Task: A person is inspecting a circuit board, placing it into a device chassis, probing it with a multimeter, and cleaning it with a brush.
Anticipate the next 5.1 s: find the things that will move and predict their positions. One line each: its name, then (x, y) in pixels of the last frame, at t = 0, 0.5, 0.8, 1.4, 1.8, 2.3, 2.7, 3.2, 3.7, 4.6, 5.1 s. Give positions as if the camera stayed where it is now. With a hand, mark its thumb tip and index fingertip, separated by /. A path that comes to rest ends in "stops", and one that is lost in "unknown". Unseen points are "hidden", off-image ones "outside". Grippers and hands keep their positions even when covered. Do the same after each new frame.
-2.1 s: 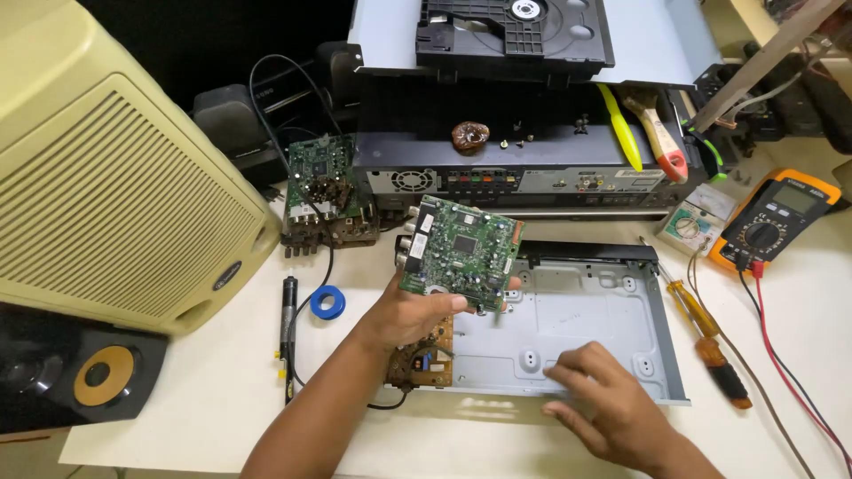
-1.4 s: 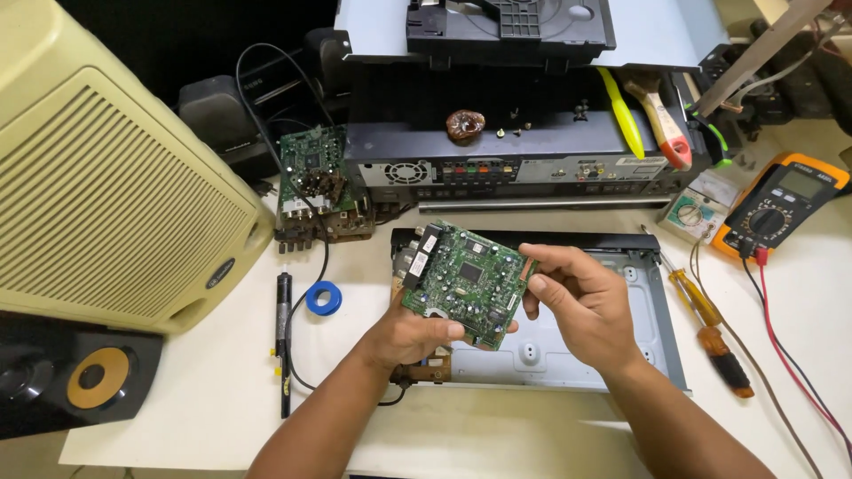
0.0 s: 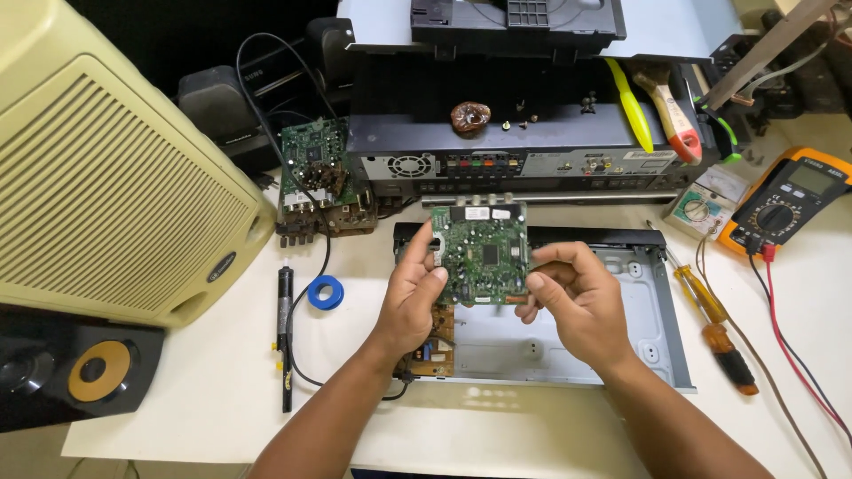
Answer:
green circuit board with RCA jacks: (479, 253) (495, 271) (503, 268) stops
left hand: (443, 271)/(436, 215) (451, 279)/(451, 221) (452, 274)/(448, 217) (476, 311)/(455, 212) (471, 311)/(438, 213) (466, 312)/(439, 215) (464, 314)/(443, 217) (461, 319)/(445, 215) (463, 321)/(445, 214) (463, 320)/(443, 221) (461, 316)/(441, 228)
right hand: (536, 279)/(534, 259) (536, 277)/(530, 260) (543, 272)/(539, 261) (537, 283)/(528, 291) (545, 297)/(556, 265) (539, 296)/(553, 264) (537, 299)/(552, 268) (544, 295)/(554, 265) stops

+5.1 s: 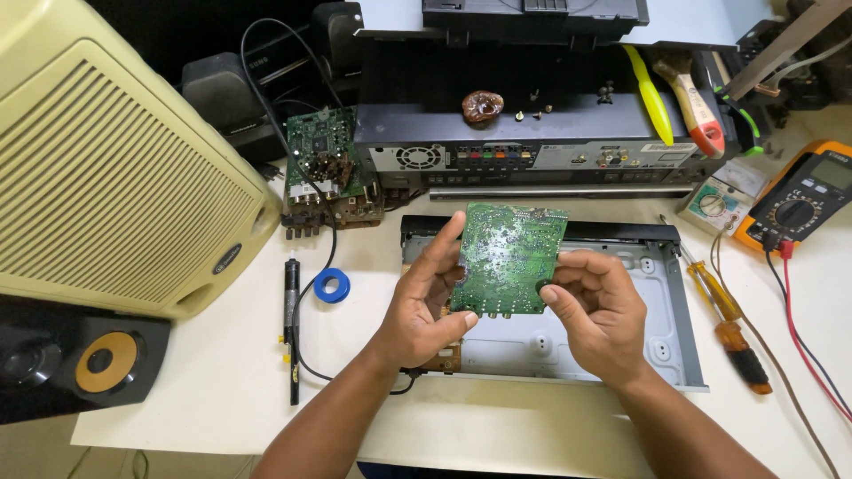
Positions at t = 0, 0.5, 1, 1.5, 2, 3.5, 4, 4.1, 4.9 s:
green circuit board with RCA jacks: (509, 259) (510, 260) (520, 278) (512, 259) (514, 257) (512, 255) (518, 272) (517, 277) (511, 285)
left hand: (470, 312)/(450, 222) (467, 309)/(448, 212) (448, 270)/(450, 215) (470, 285)/(453, 212) (471, 285)/(457, 215) (466, 279)/(460, 221) (475, 284)/(487, 242) (475, 282)/(487, 243) (503, 325)/(495, 265)
right hand: (551, 286)/(567, 256) (550, 289)/(570, 257) (558, 277)/(559, 285) (577, 267)/(581, 251) (566, 277)/(564, 237) (538, 301)/(542, 236) (560, 301)/(574, 256) (551, 304)/(567, 260) (530, 317)/(545, 279)

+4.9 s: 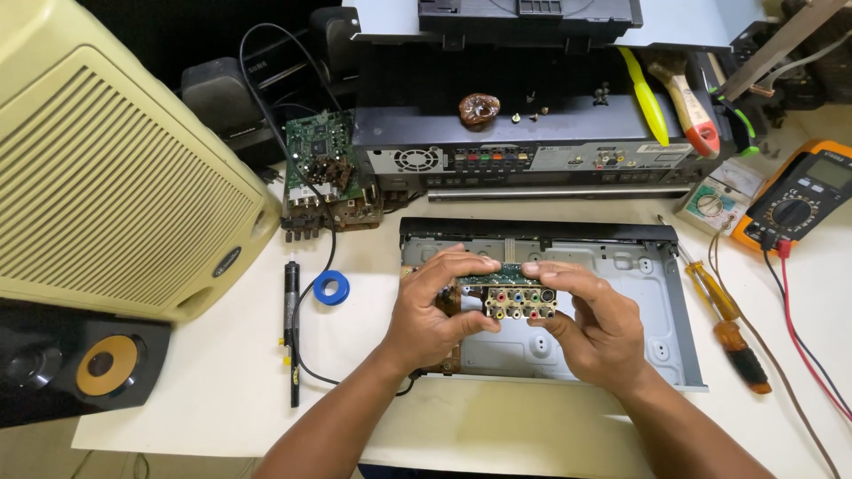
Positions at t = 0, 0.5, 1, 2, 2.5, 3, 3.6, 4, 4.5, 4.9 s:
green circuit board with RCA jacks: (509, 286) (505, 277) (510, 258) (510, 326) (522, 294) (580, 255) (639, 272) (624, 251) (623, 253) (565, 266)
left hand: (501, 326)/(493, 267) (503, 337)/(495, 263) (505, 323)/(501, 277) (468, 275)/(466, 234) (497, 299)/(502, 260) (537, 277)/(533, 273) (502, 304)/(505, 277) (502, 296)/(492, 279) (499, 295)/(502, 296) (501, 308)/(500, 293)
right hand: (528, 318)/(542, 280) (536, 314)/(546, 287) (553, 299)/(566, 308) (550, 281)/(554, 276) (542, 287)/(550, 317) (638, 248)/(603, 239) (671, 267)/(664, 258) (653, 244)/(650, 236) (643, 254)/(643, 245) (596, 276)/(591, 258)

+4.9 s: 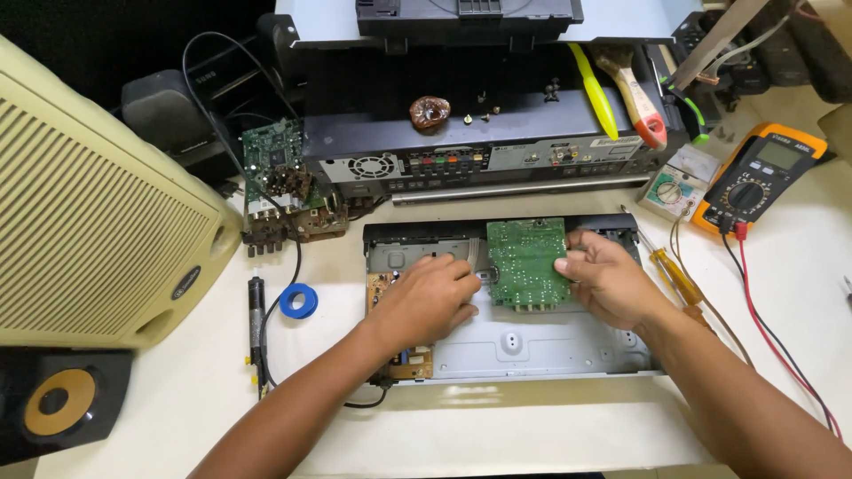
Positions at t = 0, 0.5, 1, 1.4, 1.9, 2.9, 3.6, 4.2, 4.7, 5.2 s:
green circuit board with RCA jacks: (528, 263) (521, 273) (521, 279) (520, 281) (515, 300) stops
open grey metal player chassis: (510, 303) (510, 303) (510, 303) (510, 303) (510, 303) (504, 311) (500, 320) stops
left hand: (470, 309)/(468, 293) (479, 322)/(477, 291) (472, 334)/(472, 298) (471, 344)/(472, 301) (471, 336)/(478, 294) (440, 394)/(432, 391) (437, 413)/(427, 402) (467, 335)/(460, 261) (462, 331)/(437, 253) (407, 267)/(401, 242)
right hand: (564, 269)/(559, 251) (553, 285)/(552, 257) (549, 294)/(548, 256) (549, 299)/(547, 257) (571, 307)/(579, 285) (534, 395)/(555, 382) (530, 410)/(545, 391) (568, 344)/(573, 305) (547, 347)/(551, 294) (553, 337)/(550, 293)

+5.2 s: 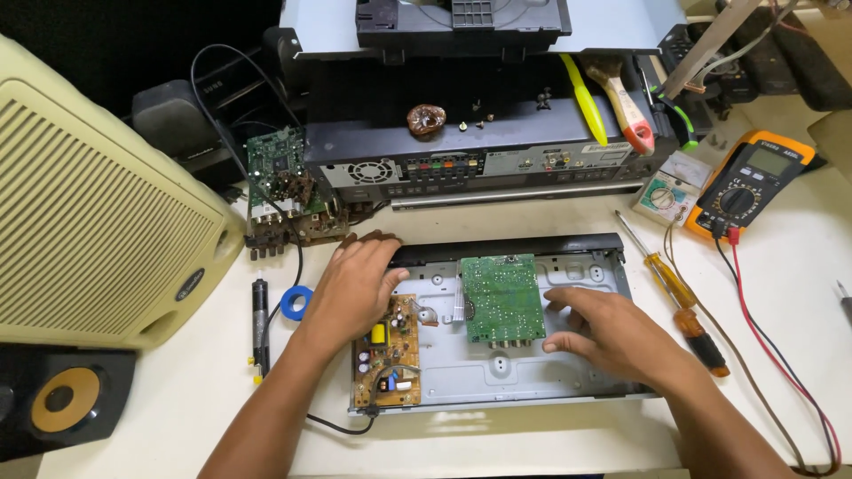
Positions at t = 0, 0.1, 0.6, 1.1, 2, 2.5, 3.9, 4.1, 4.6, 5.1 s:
green circuit board with RCA jacks: (502, 299) (502, 299) (504, 298) (499, 297) (500, 294) (500, 292) (536, 262) (518, 246) (502, 227) (491, 238)
open grey metal player chassis: (498, 325) (498, 325) (498, 325) (498, 325) (498, 325) (498, 325) (495, 291) (499, 284) stops
left hand: (406, 269)/(400, 245) (406, 272)/(399, 247) (441, 277)/(444, 246) (452, 284)/(456, 250) (459, 288)/(464, 251) (463, 285)/(472, 246) (448, 236)/(446, 225) (451, 229)/(452, 211) (447, 236)/(450, 216) (461, 238)/(441, 223)
right hand: (549, 338)/(546, 296) (546, 336)/(543, 292) (544, 310)/(537, 282) (538, 309)/(526, 288) (538, 312)/(526, 289) (542, 313)/(533, 293) (566, 280)/(563, 264) (546, 265)/(541, 245) (530, 247)/(528, 231) (533, 246)/(523, 225)

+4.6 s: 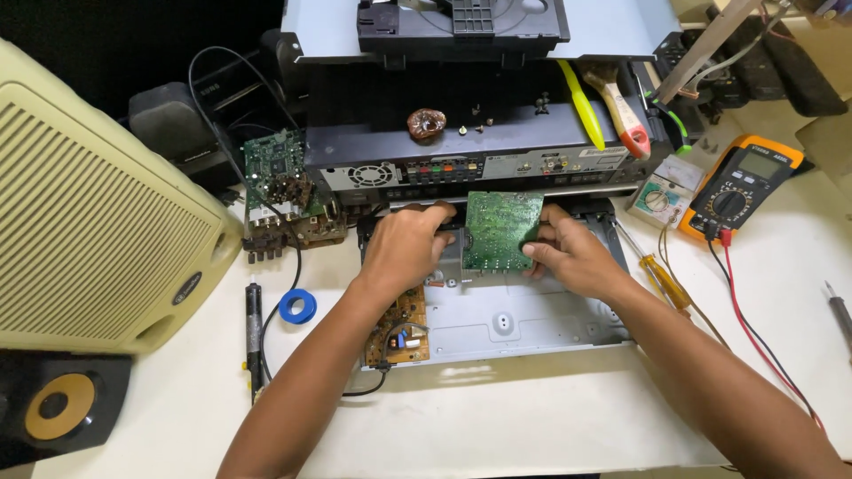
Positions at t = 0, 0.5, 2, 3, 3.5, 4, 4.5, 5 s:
green circuit board with RCA jacks: (502, 232) (494, 240) (512, 248) (506, 263) (505, 256) (515, 289) (512, 309) (511, 309)
left hand: (445, 240)/(448, 219) (459, 241)/(439, 227) (479, 276)/(491, 235) (470, 264)/(468, 234) (468, 256)/(464, 230) (473, 275)/(472, 257) (468, 295)/(475, 272) (466, 296)/(473, 276)
right hand: (527, 250)/(525, 234) (530, 249)/(520, 228) (552, 233)/(572, 207) (555, 228)/(539, 209) (528, 262)/(530, 217) (540, 288)/(534, 244) (539, 312)/(529, 274) (538, 304)/(530, 268)

